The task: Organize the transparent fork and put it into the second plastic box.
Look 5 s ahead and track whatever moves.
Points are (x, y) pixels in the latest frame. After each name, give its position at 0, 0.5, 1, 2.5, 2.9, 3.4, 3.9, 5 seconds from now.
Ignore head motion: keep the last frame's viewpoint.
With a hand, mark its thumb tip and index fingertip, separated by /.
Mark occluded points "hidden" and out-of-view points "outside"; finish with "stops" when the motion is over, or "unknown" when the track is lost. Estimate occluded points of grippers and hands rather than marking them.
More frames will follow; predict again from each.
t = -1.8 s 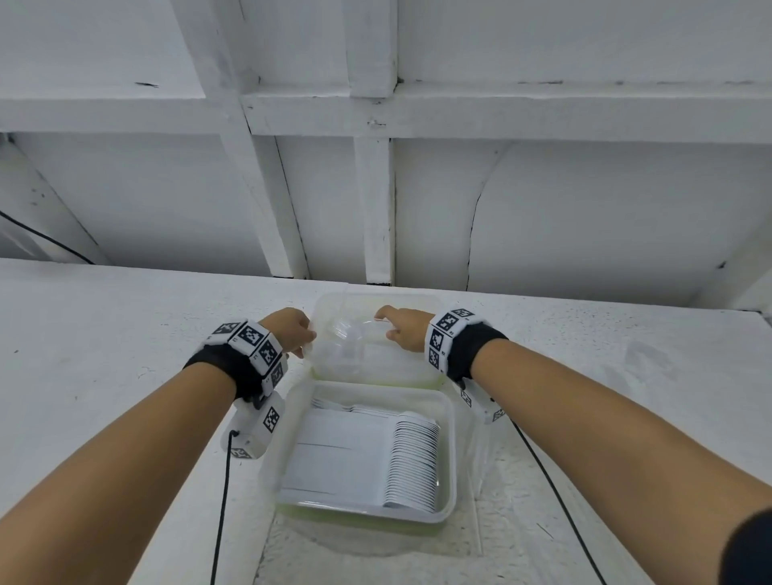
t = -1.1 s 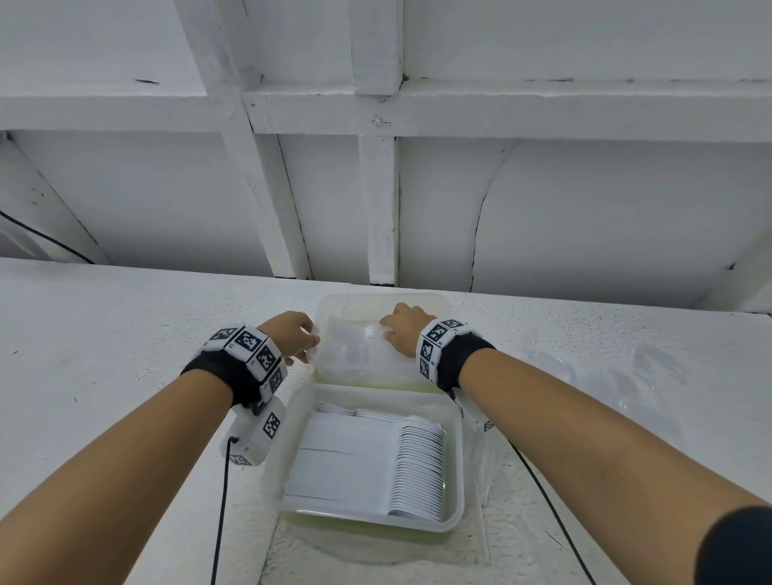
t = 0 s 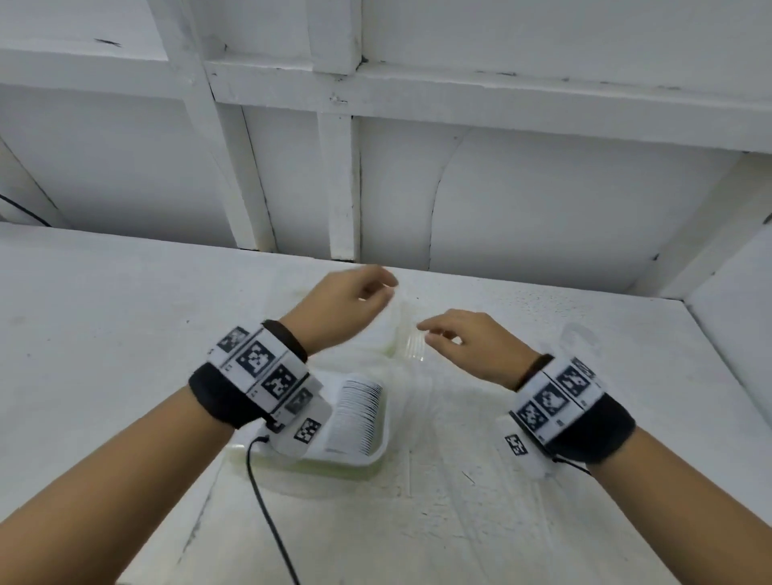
bunch of clear plastic forks: hidden hidden hidden hidden (478, 402) (496, 385) (504, 374) (440, 393)
bunch of clear plastic forks: hidden hidden hidden (572, 446) (576, 460) (596, 456) (588, 436) (519, 373)
left hand: (396, 290)/(401, 287) (470, 465)/(441, 468) (450, 449)/(430, 430) (527, 463)/(499, 467) (472, 421)/(475, 434) (511, 395)/(513, 410) (515, 391)/(520, 405) (455, 383)/(465, 401)
right hand: (428, 338)/(418, 329) (529, 486)/(512, 469) (480, 444)/(508, 462) (567, 443)/(582, 472) (553, 494)/(574, 509) (590, 437)/(576, 435) (576, 428)/(571, 444) (510, 396)/(520, 412)

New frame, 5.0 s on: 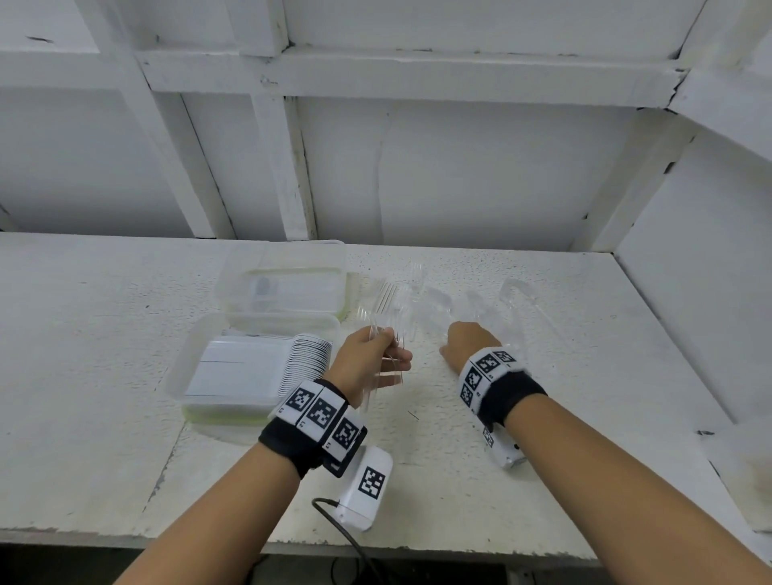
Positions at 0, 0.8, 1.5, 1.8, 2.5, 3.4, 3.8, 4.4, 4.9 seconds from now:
bunch of clear plastic forks: (376, 338) (388, 336) (391, 361) (391, 364) (390, 364) (386, 366) (399, 370) (398, 361) (403, 356)
bunch of clear plastic forks: (456, 321) (439, 309) (452, 297) (451, 297) (445, 299) (446, 293) (455, 293) (463, 308) (435, 318)
left hand: (390, 329)/(398, 342) (410, 323)/(422, 337) (418, 339)/(423, 357) (420, 341)/(427, 360) (408, 334)/(423, 353) (401, 319)/(432, 386) (413, 339)/(430, 364) (404, 337)/(408, 344) (408, 337)/(417, 344)
right hand: (451, 343)/(457, 354) (407, 322)/(417, 343) (422, 307)/(423, 308) (416, 297)/(423, 306) (418, 307)/(423, 317) (418, 300)/(416, 296) (423, 306)/(428, 320) (440, 301)/(443, 303) (411, 329)/(405, 332)

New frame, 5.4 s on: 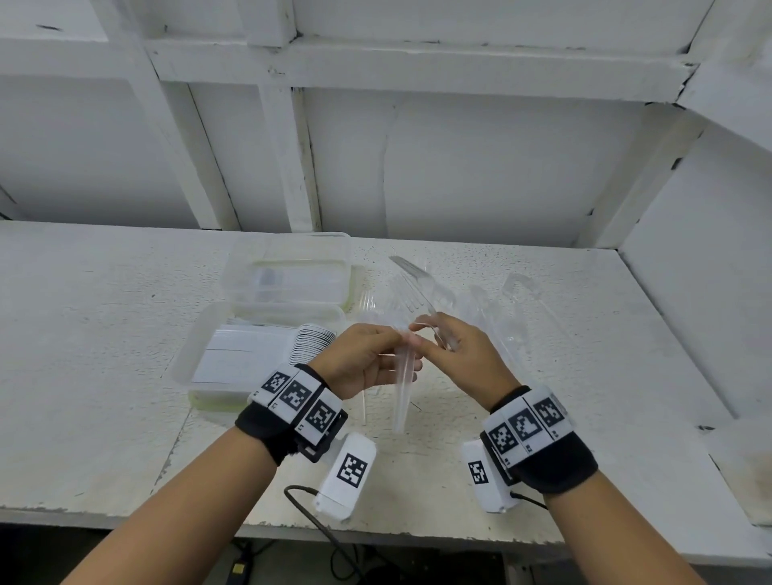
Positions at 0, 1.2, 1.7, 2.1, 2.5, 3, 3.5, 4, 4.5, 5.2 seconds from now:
bunch of clear plastic forks: (404, 359) (411, 348) (401, 352) (402, 338) (400, 339) (385, 300) (308, 218) (279, 257) (278, 269) (294, 275)
left hand: (410, 336)/(421, 348) (413, 329)/(414, 336) (404, 329)/(407, 336) (404, 321)/(408, 326) (402, 320)/(412, 326) (388, 283)/(387, 291) (251, 228)/(253, 240) (232, 271)/(231, 268) (233, 271)/(232, 268) (333, 217)/(338, 222)
right hand: (401, 331)/(402, 329) (421, 326)/(419, 319) (423, 330)/(416, 321) (415, 327)/(412, 310) (409, 332)/(404, 309) (390, 309)/(385, 268) (333, 232)/(326, 221) (306, 251)/(296, 246) (302, 258)/(297, 257) (376, 257)/(367, 255)

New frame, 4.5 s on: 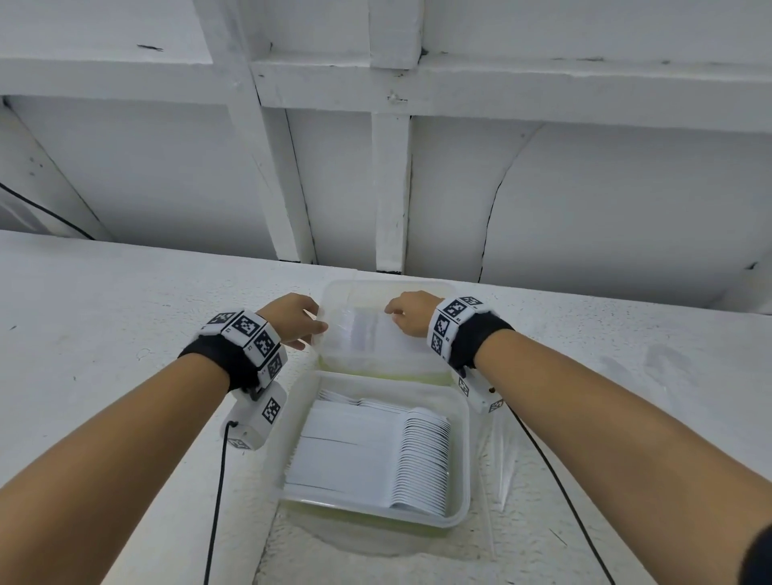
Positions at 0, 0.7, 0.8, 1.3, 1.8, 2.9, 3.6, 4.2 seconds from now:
bunch of clear plastic forks: (372, 323) (390, 332) stops
bunch of clear plastic forks: hidden hidden hidden hidden (519, 411) (504, 420) (552, 356) (534, 359)
bunch of clear plastic forks: hidden hidden hidden hidden (599, 417) (579, 392) (704, 474) (640, 420)
left hand: (323, 324)/(319, 317) (487, 300)/(486, 301) (549, 345)/(544, 345) (520, 436)/(517, 403) (526, 408)/(531, 407) (508, 416)/(525, 436) (556, 370)/(561, 379) (535, 366)/(542, 377)
right hand: (398, 310)/(389, 305) (523, 342)/(501, 331) (563, 371)/(539, 358) (636, 454)/(606, 444) (569, 427)/(588, 455) (530, 408)/(563, 429) (684, 446)/(665, 439) (610, 404)/(596, 412)

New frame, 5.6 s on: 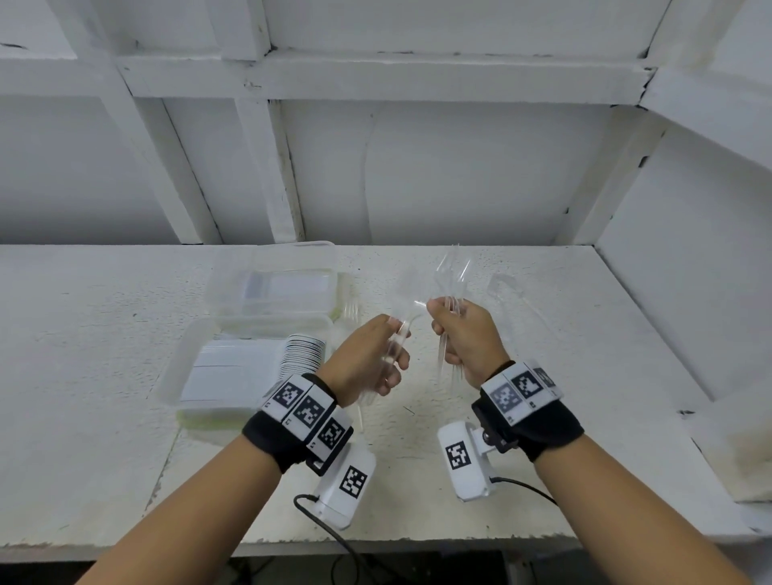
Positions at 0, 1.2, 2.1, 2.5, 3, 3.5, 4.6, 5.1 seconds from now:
bunch of clear plastic forks: (394, 343) (401, 353) (396, 344) (396, 344) (393, 354) (392, 344) (320, 267) (276, 287)
bunch of clear plastic forks: (450, 314) (438, 302) (424, 326) (430, 304) (410, 316) hidden hidden hidden
left hand: (400, 320)/(408, 336) (414, 339)/(428, 343) (404, 327)/(412, 333) (404, 324)/(409, 324) (402, 329)/(409, 334) (397, 321)/(405, 324) (325, 257)/(338, 269) (291, 295)/(301, 304)
right hand: (430, 299)/(428, 307) (416, 296)/(416, 299) (407, 320)/(394, 314) (425, 314)/(419, 307) (421, 314)/(405, 313) (406, 306)/(400, 307) (334, 281)/(333, 266) (285, 268)/(289, 250)

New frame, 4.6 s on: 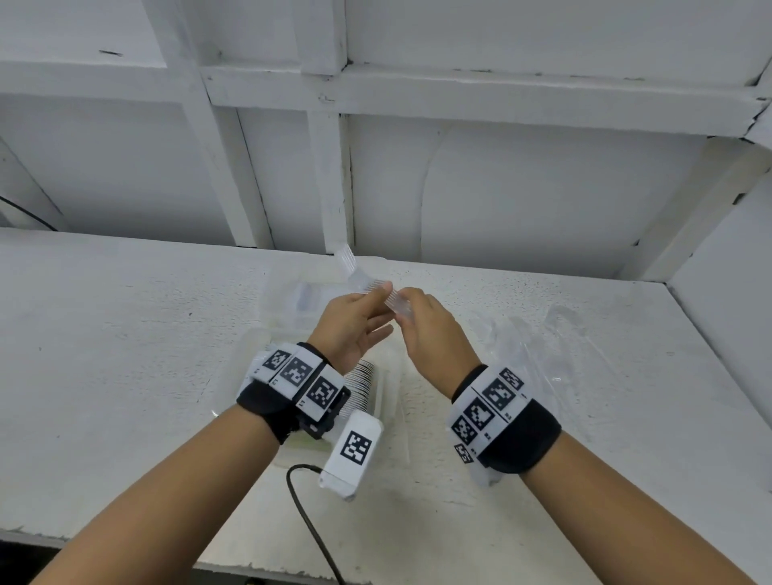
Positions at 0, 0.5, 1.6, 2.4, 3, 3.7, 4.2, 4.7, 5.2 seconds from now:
bunch of clear plastic forks: (384, 292) (340, 311) (320, 282) (324, 295) (323, 295) (334, 300) stops
single clear plastic fork: hidden (398, 407) (398, 407) (398, 407) (398, 407) (418, 379) (431, 361) (428, 366) (415, 349)
left hand: (390, 282)/(401, 294) (353, 318)/(361, 328) (256, 273)/(255, 287) (264, 294)/(265, 298) (263, 291)/(265, 297) (438, 333)/(434, 329) (418, 383)/(422, 364) (418, 368)/(418, 357) (417, 338)/(400, 311)
right hand: (396, 307)/(394, 290) (352, 293)/(355, 272) (348, 284)/(345, 276) (337, 307)/(338, 304) (336, 306)/(336, 299) (466, 327)/(454, 330) (494, 366)/(480, 370) (483, 371)/(470, 378) (468, 367)/(461, 372)

